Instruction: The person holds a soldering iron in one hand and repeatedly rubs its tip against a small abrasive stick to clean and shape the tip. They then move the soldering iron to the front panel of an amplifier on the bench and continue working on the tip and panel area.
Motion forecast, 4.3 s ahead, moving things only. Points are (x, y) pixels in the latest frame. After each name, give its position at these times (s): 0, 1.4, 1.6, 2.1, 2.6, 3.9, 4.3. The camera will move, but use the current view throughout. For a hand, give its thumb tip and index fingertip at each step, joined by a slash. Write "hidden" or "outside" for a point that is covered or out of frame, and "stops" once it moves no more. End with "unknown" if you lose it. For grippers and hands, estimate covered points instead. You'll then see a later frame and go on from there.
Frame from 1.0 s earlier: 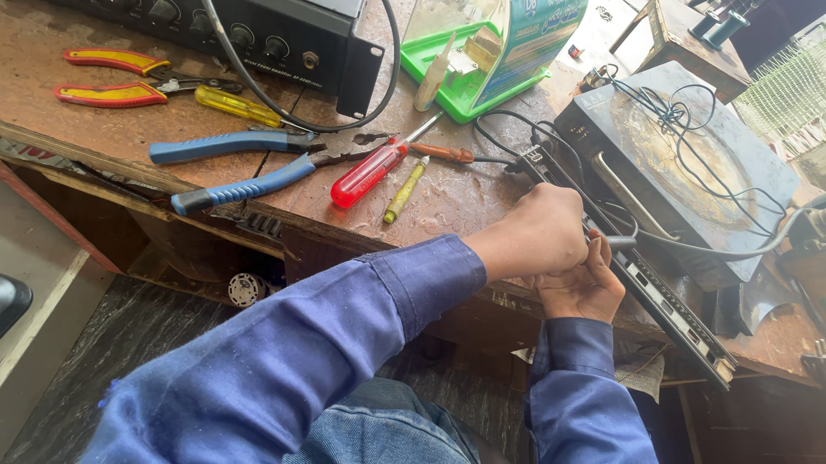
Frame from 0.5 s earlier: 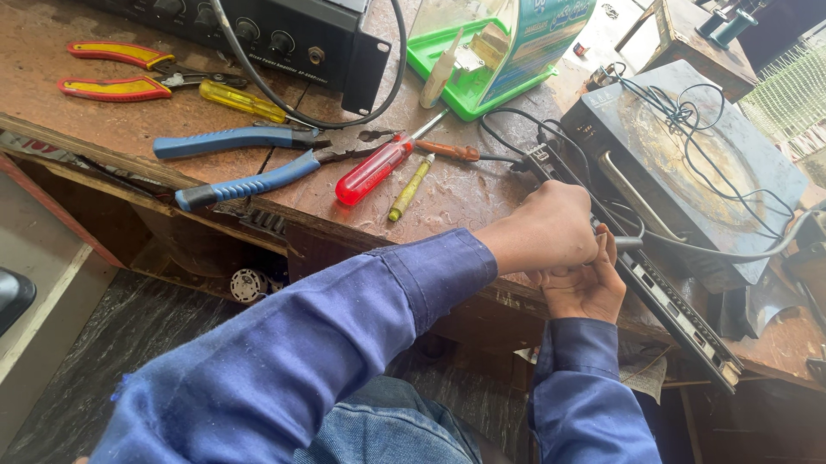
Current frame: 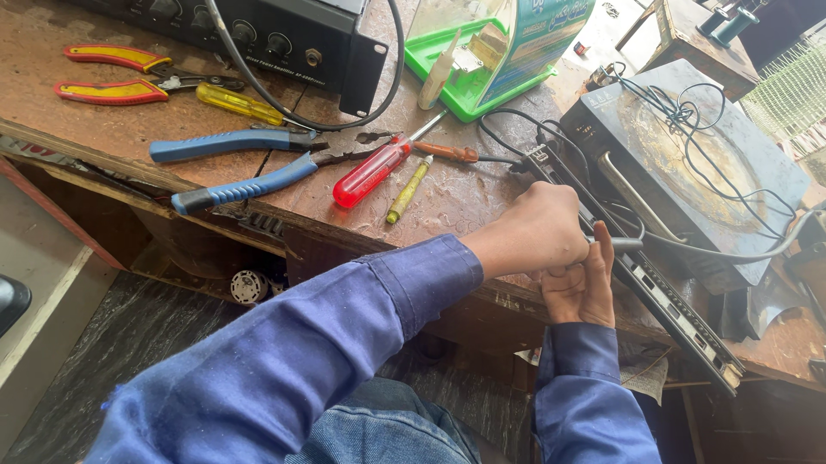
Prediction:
round metal disc with a grey rod through it: (599, 242) (580, 253) (585, 256) (585, 255) (584, 254) (579, 255) (577, 255)
left hand: (582, 243)/(563, 226) (546, 286)/(559, 264) (546, 286)/(565, 263) (553, 282)/(559, 268) (551, 279)/(565, 255) (554, 279)/(536, 284) (553, 272)/(532, 291)
right hand: (597, 250)/(599, 227) (614, 252)/(611, 230) (618, 249)/(616, 231) (620, 247)/(616, 228) (619, 245)/(615, 229) (614, 248)/(610, 235) (613, 250)/(609, 238)

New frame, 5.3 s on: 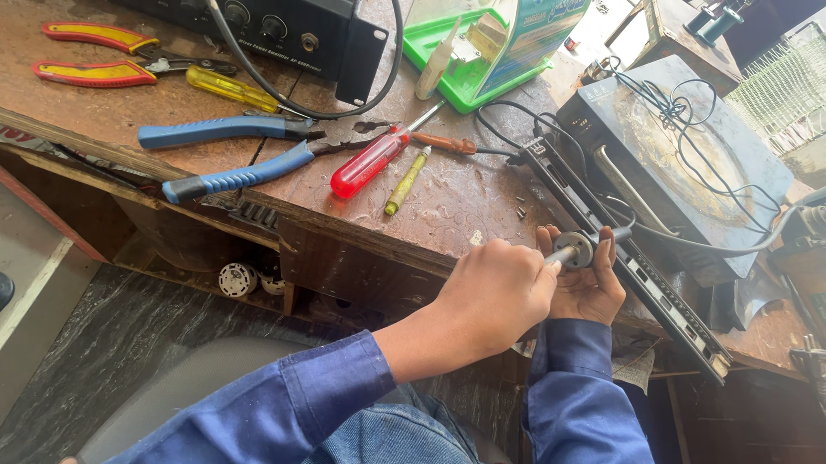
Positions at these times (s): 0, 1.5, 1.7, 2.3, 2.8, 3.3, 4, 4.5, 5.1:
round metal disc with a grey rod through it: (574, 250) (571, 248) (571, 249) (565, 249) (553, 245) (548, 245) (545, 239) (562, 243) (574, 247)
left hand: (557, 267)/(532, 287) (532, 285)/(535, 267) (525, 293)/(532, 275) (514, 287)/(517, 269) (495, 287)/(501, 264) (490, 286)/(495, 266) (500, 243)/(482, 255) (543, 265)/(524, 251) (538, 288)/(546, 266)
right hand: (609, 243)/(605, 232) (604, 245)/(601, 231) (603, 246)/(600, 231) (598, 248)/(597, 235) (587, 243)/(582, 226) (577, 241)/(571, 225) (570, 238)/(563, 223) (594, 244)/(591, 226) (605, 248)/(605, 232)

